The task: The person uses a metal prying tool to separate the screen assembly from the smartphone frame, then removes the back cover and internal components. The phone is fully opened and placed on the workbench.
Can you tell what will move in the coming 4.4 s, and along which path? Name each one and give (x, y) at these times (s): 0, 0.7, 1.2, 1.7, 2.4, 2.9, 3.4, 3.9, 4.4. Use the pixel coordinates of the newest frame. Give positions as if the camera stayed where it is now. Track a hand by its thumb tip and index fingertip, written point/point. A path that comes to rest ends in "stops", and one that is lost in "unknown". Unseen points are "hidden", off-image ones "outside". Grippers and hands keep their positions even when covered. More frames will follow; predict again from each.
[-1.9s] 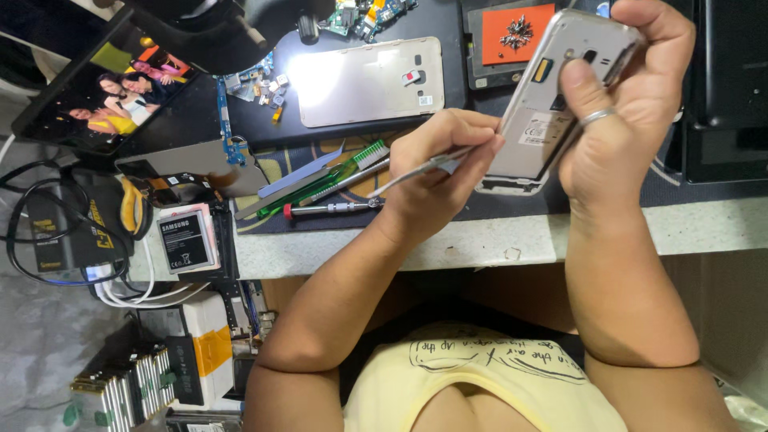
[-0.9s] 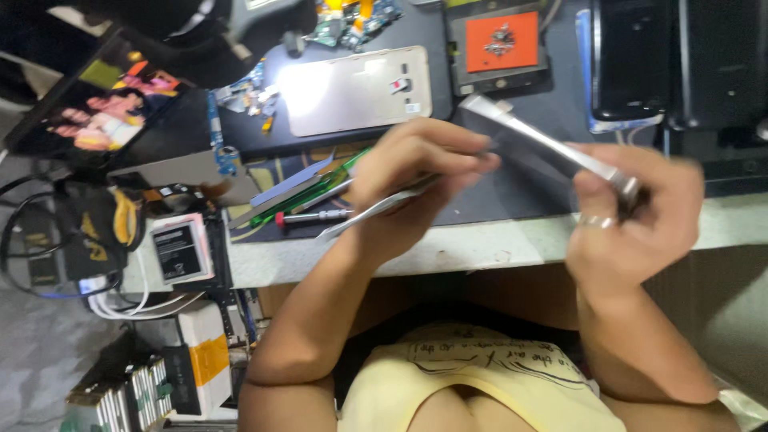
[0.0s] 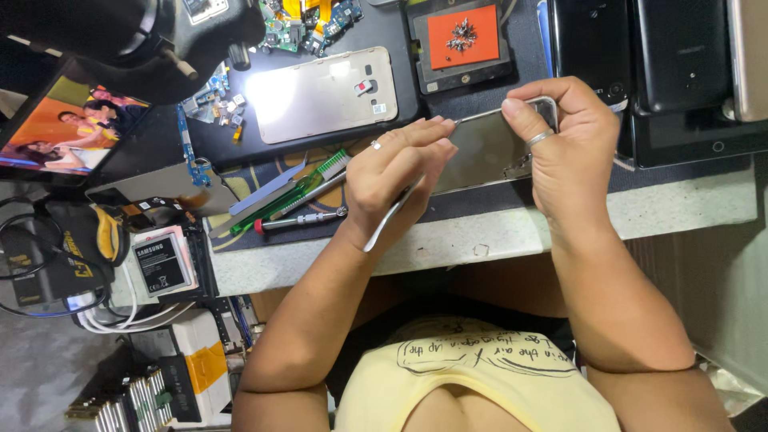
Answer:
silver smartphone frame: (482, 134) (475, 135) (471, 136) (471, 132) (471, 137) (470, 145) (465, 159) (459, 167) (457, 175)
phone screen assembly: (482, 151) (480, 149) (476, 150) (475, 151) (473, 157) (472, 162) (469, 174) (463, 179) (463, 189)
metal prying tool: (398, 204) (437, 220) (433, 222) (410, 197) (398, 181) (408, 235) (429, 249) (427, 252) (429, 274)
left hand: (446, 151)/(440, 148) (460, 154)/(451, 166) (456, 157)/(450, 159) (447, 139)/(443, 144) (452, 135)/(439, 142) (443, 173)/(441, 165) (456, 194)/(434, 211) (439, 202)/(421, 224) (446, 209)/(432, 228)
right hand: (505, 106)/(517, 96) (498, 105)/(507, 97) (499, 97)/(501, 111) (496, 105)/(504, 124) (499, 103)/(504, 120) (493, 130)/(498, 128) (468, 150)/(475, 137) (461, 156)/(480, 156) (457, 164)/(479, 164)

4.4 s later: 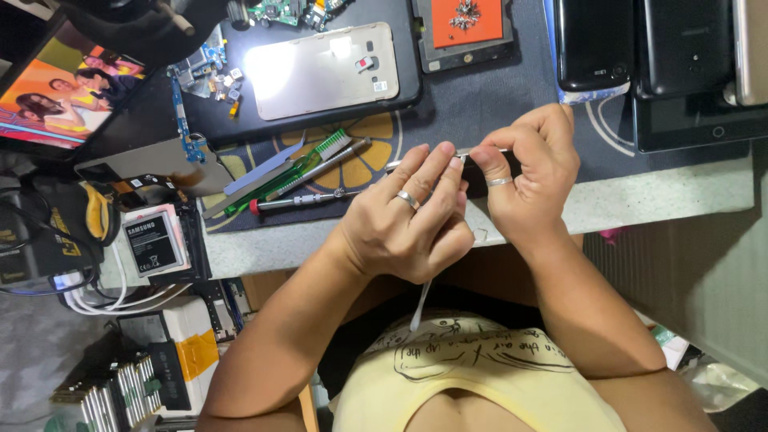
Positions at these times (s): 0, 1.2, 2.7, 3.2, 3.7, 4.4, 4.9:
silver smartphone frame: (466, 157) (465, 159) (461, 142) (451, 124) (455, 116) (457, 119) (459, 124)
phone screen assembly: (472, 172) hidden (464, 148) (458, 134) stops
metal prying tool: (436, 258) (396, 149) (424, 240) (407, 213) (405, 206) (405, 203) (395, 171)
left hand: (455, 191)/(439, 211) (452, 164)/(432, 166) (439, 184)/(419, 205) (442, 147)/(424, 157) (434, 154)/(434, 141) (446, 149)/(420, 161) (444, 138)/(430, 139)
right hand: (465, 146)/(488, 147) (469, 156)/(477, 154) (458, 151)/(475, 136) (448, 137)/(475, 116) (453, 131)/(476, 110) (450, 133)/(478, 114) (465, 137)/(483, 120)

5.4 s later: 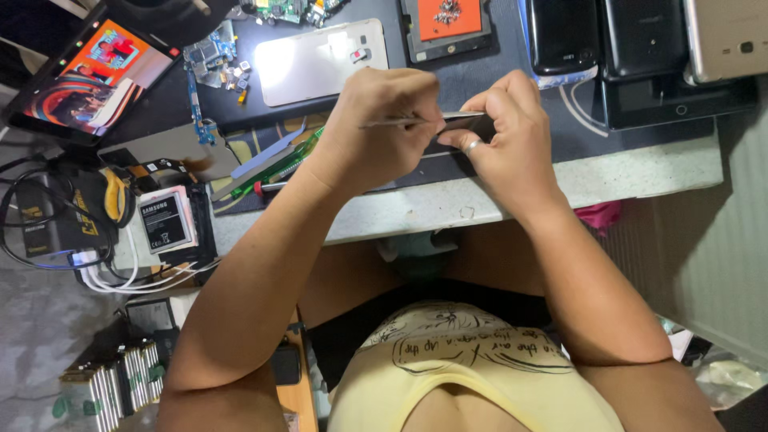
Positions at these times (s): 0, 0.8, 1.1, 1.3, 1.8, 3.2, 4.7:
silver smartphone frame: (451, 120) (451, 122) (453, 130) (453, 135) (454, 137) (441, 148) (446, 151)
phone screen assembly: (454, 131) (451, 133) (453, 140) (450, 143) (449, 145) (439, 153) (444, 156)
metal prying tool: (400, 121) (375, 152) (388, 139) (383, 129) (388, 146) (408, 241) (400, 205)
left hand: (427, 119)/(419, 121) (423, 124)/(398, 135) (423, 134)/(407, 137) (429, 136)/(407, 141) (432, 141)/(408, 139) (412, 194)/(396, 205) (395, 182)/(396, 166)
right hand: (445, 135)/(469, 115) (449, 134)/(469, 116) (447, 144)/(468, 121) (445, 143)/(463, 127) (448, 135)/(467, 134) (450, 142)/(468, 138) (449, 147)/(468, 144)

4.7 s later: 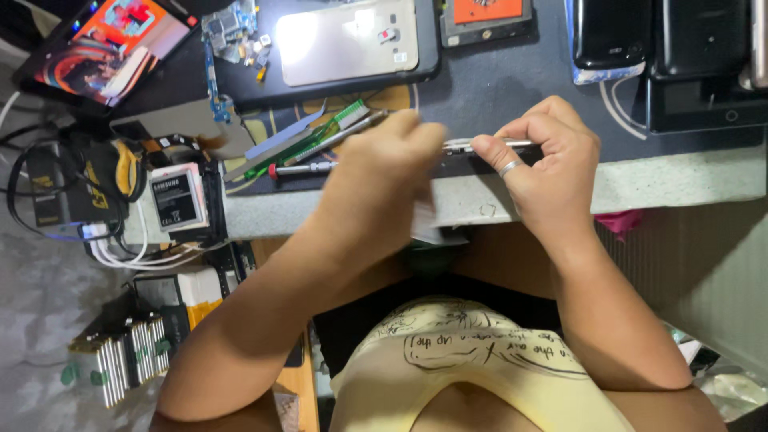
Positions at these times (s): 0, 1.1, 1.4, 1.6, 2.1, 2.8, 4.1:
silver smartphone frame: (474, 146) (484, 145) (479, 144) (476, 144) (480, 141) (471, 95) (504, 71)
phone screen assembly: (472, 151) (479, 152) (477, 150) (474, 152) (478, 150) (472, 111) (508, 98)
metal prying tool: (425, 202) (352, 203) (349, 188) (349, 180) (351, 173) hidden (371, 177)
left hand: (420, 176)/(425, 160) (410, 173)/(388, 168) (408, 162)/(387, 165) (410, 161)/(389, 161) (398, 164)/(388, 161) (466, 90)/(450, 80) (454, 119)/(426, 105)
right hand: (478, 143)/(498, 140) (489, 140)/(507, 138) (485, 141)/(504, 144) (483, 143)/(502, 147) (485, 140)/(505, 144) (499, 111)/(505, 92) (439, 110)/(536, 32)

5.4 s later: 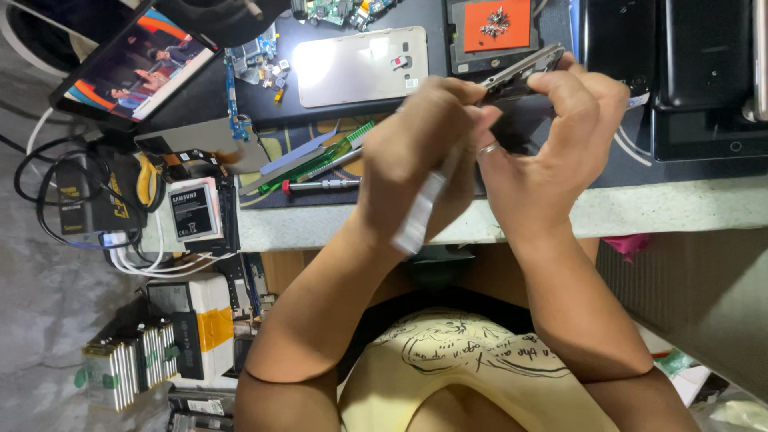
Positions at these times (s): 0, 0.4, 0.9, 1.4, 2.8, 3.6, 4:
silver smartphone frame: (520, 86) (513, 88) (503, 86) (503, 80) (510, 77) (512, 83) (506, 80)
phone screen assembly: (522, 114) (514, 117) (505, 115) (503, 109) (511, 112) stops
metal prying tool: (432, 192) (415, 170) (360, 94) (480, 225) (417, 199) (381, 152) (379, 148)
left hand: (490, 109)/(471, 113) (478, 104)/(461, 115) (462, 82)/(426, 93) (488, 125)/(468, 143) (468, 109)/(445, 130) (462, 98)/(434, 121) (451, 109)/(422, 136)
right hand: (465, 110)/(536, 77) (454, 114)/(530, 78) (440, 132)/(518, 75) (471, 106)/(514, 66) (453, 110)/(522, 70) (446, 115)/(524, 85) (443, 125)/(523, 87)

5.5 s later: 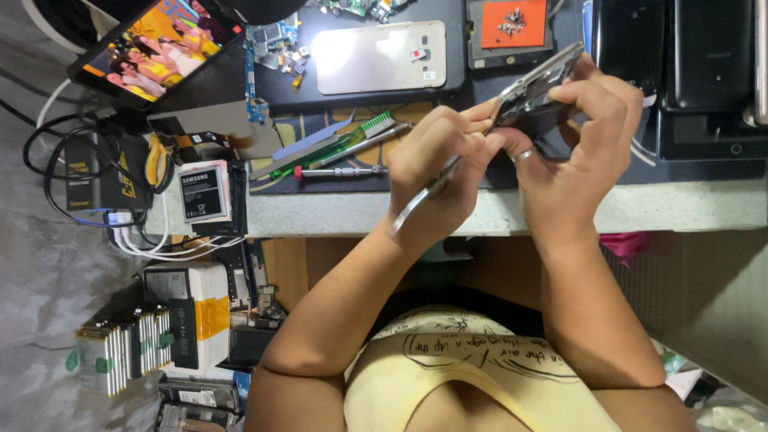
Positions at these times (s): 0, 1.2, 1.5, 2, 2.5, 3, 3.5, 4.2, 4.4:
silver smartphone frame: (536, 88) (541, 86) (544, 90) (547, 91) (549, 103) (547, 102) (539, 110) (541, 97) (527, 95)
phone screen assembly: (540, 119) (540, 120) (544, 127) (545, 131) (547, 140) (548, 143) (534, 143) (550, 140) (561, 155)
metal prying tool: (434, 187) (464, 229) (428, 194) (452, 227) (463, 227) (438, 194) (450, 215) (441, 195) (439, 201)
left hand: (493, 138)/(469, 148) (488, 155)/(478, 173) (489, 151)/(463, 165) (491, 154)/(478, 173) (497, 164)/(480, 184) (492, 156)/(470, 165) (485, 155)/(466, 179) (483, 156)/(464, 165) (477, 157)/(461, 168)
right hand: (477, 131)/(558, 92) (491, 127)/(552, 102) (491, 126)/(556, 110) (499, 133)/(562, 113) (506, 137)/(577, 114) (503, 135)/(571, 114) (502, 142)/(568, 121) (531, 145)/(604, 123) (557, 169)/(629, 142)

